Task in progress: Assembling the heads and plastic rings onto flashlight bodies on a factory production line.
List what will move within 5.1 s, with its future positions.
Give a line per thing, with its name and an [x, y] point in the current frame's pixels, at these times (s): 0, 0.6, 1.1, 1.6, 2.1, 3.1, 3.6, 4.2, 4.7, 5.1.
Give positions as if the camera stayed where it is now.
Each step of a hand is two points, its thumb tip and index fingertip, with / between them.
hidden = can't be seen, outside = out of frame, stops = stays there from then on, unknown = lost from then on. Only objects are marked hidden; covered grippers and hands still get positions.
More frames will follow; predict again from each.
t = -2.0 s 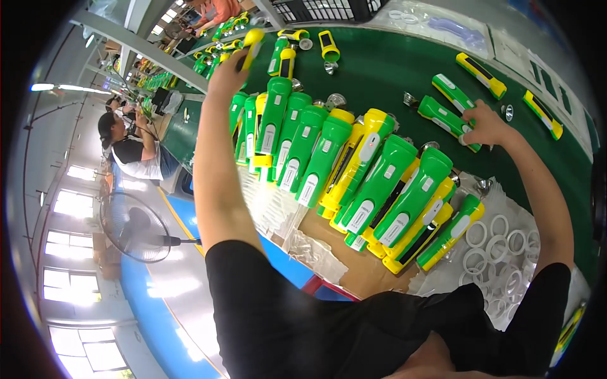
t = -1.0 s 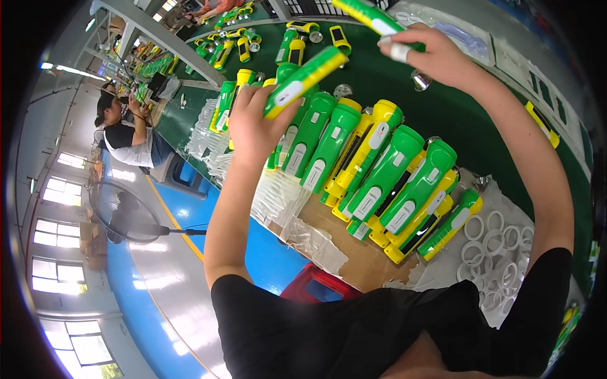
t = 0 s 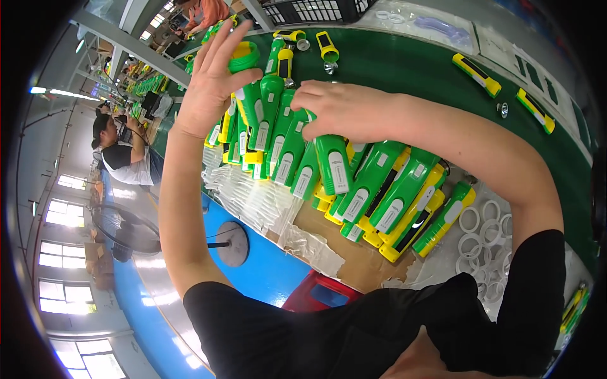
green and yellow flashlight: [249, 93] [289, 113] [300, 109] [300, 109] [300, 109] hidden hidden hidden hidden hidden
green and yellow flashlight: [536, 110] [536, 110] [536, 110] [538, 119] [507, 86] [534, 336] hidden hidden outside [519, 375]
green and yellow flashlight: [476, 75] [476, 75] [476, 75] [476, 75] [479, 72] [517, 305] [574, 281] [568, 297] stops
left hand: [229, 80]/[256, 71] [269, 97]/[293, 92] [278, 82]/[295, 62] [394, 81]/[421, 64] [431, 273]/[448, 270] [512, 315]/[528, 291] [572, 288]/[577, 269] [522, 368]/[536, 351] [513, 373]/[532, 371] [538, 315]/[554, 299]
right hand: [338, 129]/[313, 130] [333, 141]/[323, 126] [402, 106]/[388, 72] [533, 116]/[535, 105] [490, 81]/[493, 66] [522, 323]/[531, 318] unknown

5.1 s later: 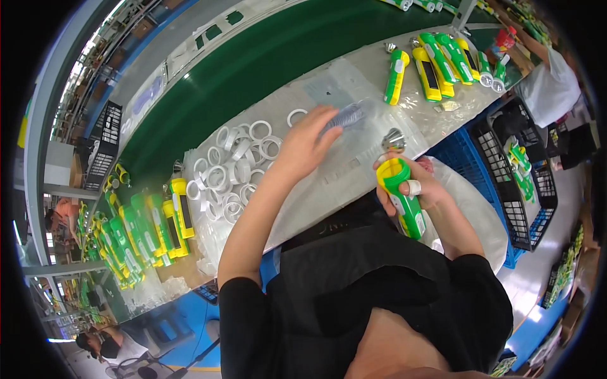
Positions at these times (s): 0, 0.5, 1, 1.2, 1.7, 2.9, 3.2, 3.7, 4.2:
green and yellow flashlight: [401, 197] [389, 200] [366, 206] [346, 217] [304, 215] [397, 240] [394, 244] [357, 212] [358, 168]
left hand: [345, 141]/[342, 109] [354, 126]/[346, 102] [326, 162]/[339, 162] [309, 180]/[326, 173] [286, 220]/[302, 173] [289, 124]/[293, 108] [289, 112]/[288, 92] [275, 162]/[272, 143] [309, 152]/[300, 130]
right hand: [406, 183]/[373, 165] [400, 181]/[370, 164] [345, 206]/[333, 187] [315, 205]/[310, 183] [284, 202]/[282, 186] [361, 210]/[353, 188] [358, 211]/[350, 189] [340, 198]/[331, 171] [360, 155]/[344, 129]

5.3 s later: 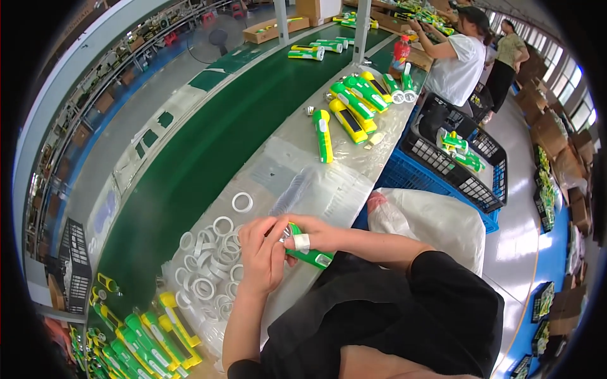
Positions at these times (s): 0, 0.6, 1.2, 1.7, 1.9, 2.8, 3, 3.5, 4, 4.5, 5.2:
green and yellow flashlight: [306, 246] [284, 242] [271, 235] [270, 244] [276, 247] [279, 245] [289, 258] [288, 265] [292, 264] [297, 249] [293, 258]
white plastic ring: [243, 202] [240, 201] [256, 211] [267, 216] [283, 209] [294, 201] [294, 195] [287, 197] [299, 186] [295, 174] [275, 200]
clear plastic lens: [285, 233] [291, 214] [264, 211] [266, 219] [281, 212] [293, 204] hidden hidden hidden hidden hidden
left hand: [279, 243]/[282, 221] [240, 200]/[228, 185] [266, 226]/[254, 217] [283, 236]/[271, 215] [298, 231]/[284, 207] [307, 216]/[296, 202] [309, 210]/[297, 196] [304, 211]/[292, 196] [311, 191]/[295, 182] [310, 186]/[292, 175] [294, 208]/[278, 196]
right hand: [283, 241]/[270, 234] [295, 221]/[281, 199] [269, 221]/[260, 201] [281, 227]/[264, 191] [300, 217]/[285, 189] [306, 202]/[299, 184] [302, 193]/[309, 171] [305, 200]/[296, 180] [301, 175]/[279, 162] [292, 161]/[282, 149] [277, 209]/[287, 180]

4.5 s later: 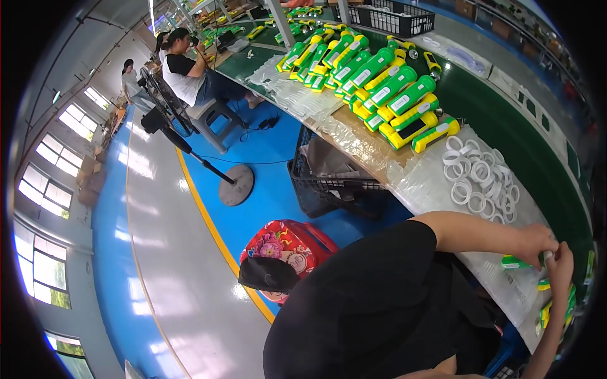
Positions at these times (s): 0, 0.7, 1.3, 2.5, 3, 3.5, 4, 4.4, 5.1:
green and yellow flashlight: [524, 261] [539, 257] [544, 257] [556, 171] [560, 178] stops
green and yellow flashlight: [567, 271] [567, 271] [567, 271] [542, 279] [543, 271] [510, 290] [516, 283] [516, 275] [508, 259]
white plastic ring: [547, 257] [542, 241] [538, 240] hidden [558, 185] stops
clear plastic lens: hidden hidden [537, 240] hidden [558, 185] stops
clear plastic lens: hidden hidden hidden hidden hidden hidden hidden [526, 259] [520, 245]
left hand: [536, 270]/[547, 255] [533, 257]/[543, 244] [531, 254]/[542, 241] [542, 188]/[544, 180] [558, 248]/[544, 254] [530, 280]/[533, 277] [508, 246]/[520, 230] [521, 259]/[537, 254] [520, 235]/[527, 237]
right hand: [551, 254]/[557, 245] [540, 244]/[548, 251] [537, 247]/[554, 229] [553, 269]/[551, 283] [544, 274]/[555, 259] [518, 269]/[515, 254] [530, 270]/[524, 258] [527, 263]/[521, 249] [525, 244]/[516, 230]

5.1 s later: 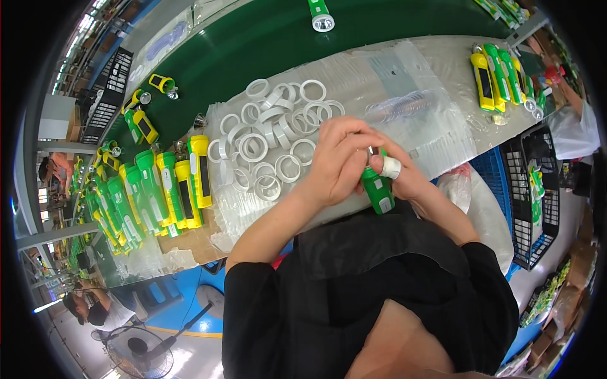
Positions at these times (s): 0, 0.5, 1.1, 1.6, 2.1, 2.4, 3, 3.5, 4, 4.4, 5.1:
green and yellow flashlight: [377, 182] [377, 132] [370, 130] [383, 133] [386, 132] [388, 135] [385, 133] [371, 158] [388, 24] [379, 5] [401, 11]
green and yellow flashlight: [162, 83] [162, 83] [162, 83] [162, 83] [162, 83] [162, 83] [162, 83] [162, 83] [162, 83] [171, 74] [404, 161]
white plastic ring: [313, 91] [310, 88] [357, 101] [394, 101] [399, 104] [407, 104] [403, 94] [368, 118] [384, 39] [374, 17] [401, 14]
clear plastic lens: [374, 152] [377, 110] [364, 104] [395, 102] [400, 106] [408, 105] [386, 112] [368, 119] [384, 38] [374, 16] [402, 14]
left hand: [359, 148]/[371, 130] [303, 103]/[304, 95] [358, 136]/[356, 105] [391, 138]/[394, 107] [399, 131]/[395, 108] [402, 132]/[402, 109] [400, 122]/[397, 99] [398, 137]/[370, 114] [261, 54]/[248, 29] [184, 69]/[177, 68] [389, 163]/[390, 140]
right hand: [376, 152]/[352, 134] [375, 114]/[364, 94] [361, 120]/[353, 87] [404, 120]/[404, 83] [416, 116]/[406, 97] [405, 124]/[419, 98] [388, 106]/[402, 77] [358, 189]/[350, 171] [398, 23]/[380, 8] [395, 7]/outside [400, 178]/[382, 137]

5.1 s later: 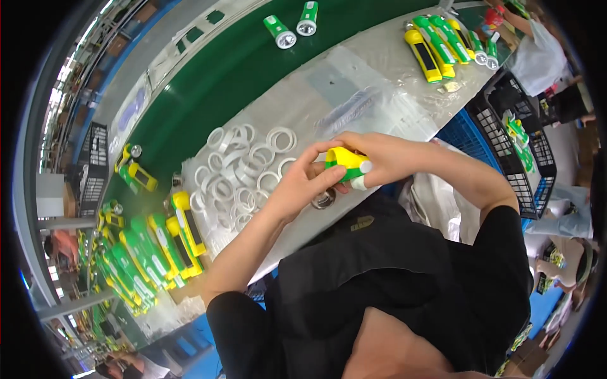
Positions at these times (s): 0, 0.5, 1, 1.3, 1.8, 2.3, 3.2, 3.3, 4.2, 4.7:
green and yellow flashlight: [347, 163] [339, 186] [354, 203] [364, 181] [363, 183] [332, 212] [322, 196] [312, 182] [297, 164] [304, 171]
white plastic ring: [281, 139] [281, 139] [281, 139] [281, 139] [281, 139] [281, 139] [281, 139] [281, 139] [289, 132] [319, 124]
clear plastic lens: hidden hidden hidden hidden [343, 158] [330, 176] [322, 168] [325, 152] [299, 131] [319, 125]
left hand: [343, 169]/[342, 148] [300, 161]/[306, 157] [351, 194]/[353, 154] [332, 135]/[320, 114] [346, 167]/[347, 137] [323, 180]/[334, 158] [308, 174]/[314, 147] [295, 147]/[288, 120] [303, 157]/[292, 134] [326, 157]/[316, 127]
right hand: [363, 179]/[334, 147] [338, 199]/[331, 158] [331, 178]/[320, 168] [358, 145]/[339, 142] [354, 153]/[337, 146] [327, 178]/[314, 171] [322, 175]/[306, 156] [330, 161]/[309, 141] [298, 149]/[288, 118] [340, 138]/[330, 110]

